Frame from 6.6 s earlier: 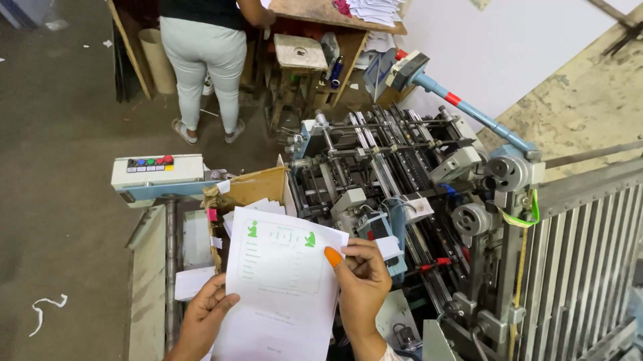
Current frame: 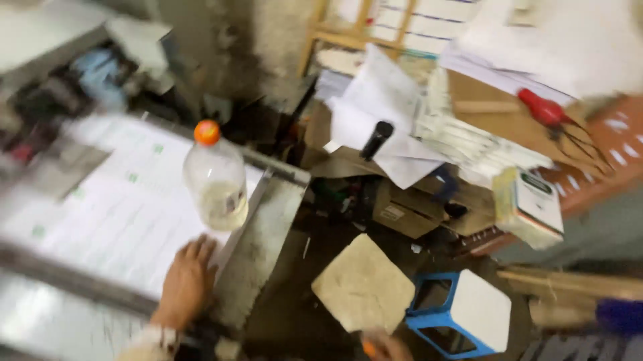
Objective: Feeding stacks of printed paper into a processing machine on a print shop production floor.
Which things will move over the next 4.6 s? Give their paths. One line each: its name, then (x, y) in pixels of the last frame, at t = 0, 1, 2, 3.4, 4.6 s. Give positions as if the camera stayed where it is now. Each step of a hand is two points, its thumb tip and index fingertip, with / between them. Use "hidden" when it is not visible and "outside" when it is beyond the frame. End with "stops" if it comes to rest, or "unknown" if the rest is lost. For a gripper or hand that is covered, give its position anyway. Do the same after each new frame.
clear plastic bottle with orange cap: (216, 180) (214, 175) (329, 115) (312, 103) (312, 103)
left hand: (215, 269)/(214, 243) (207, 275)/(210, 242) (230, 271)/(218, 233) (241, 250)/(232, 214) (234, 248)/(226, 212)

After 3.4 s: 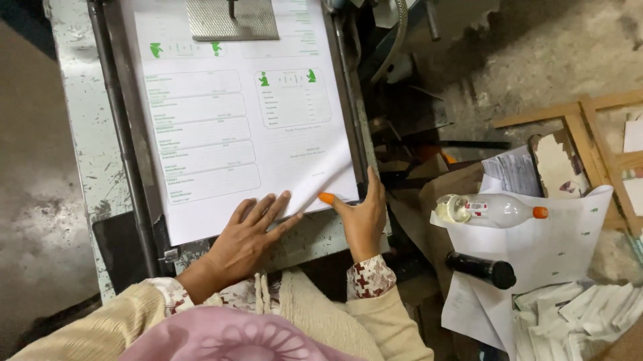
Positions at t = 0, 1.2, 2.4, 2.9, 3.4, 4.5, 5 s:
right hand: (319, 195)/(370, 167) (329, 198)/(372, 169) stops

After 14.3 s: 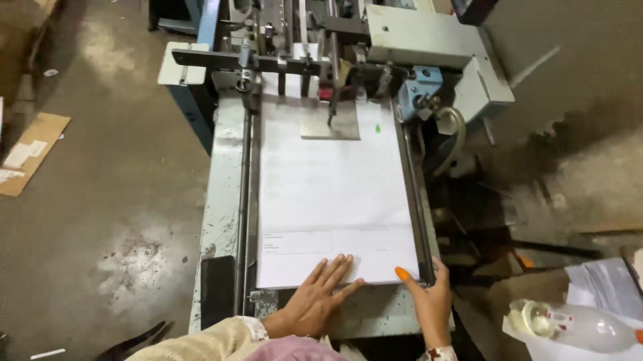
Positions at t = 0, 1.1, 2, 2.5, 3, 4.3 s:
clear plastic bottle with orange cap: (581, 323) (581, 323) (581, 323) (581, 323) (586, 304) (394, 271)
left hand: (332, 303)/(364, 278) (342, 317)/(364, 283) (339, 311)/(357, 279) (331, 302)/(363, 272) (330, 301)/(361, 272) (285, 315)/(315, 281)
right hand: (399, 269)/(430, 258) (391, 266)/(428, 262) (402, 273)/(436, 260) (637, 327)/outside (629, 304)/outside (426, 247)/(511, 223)

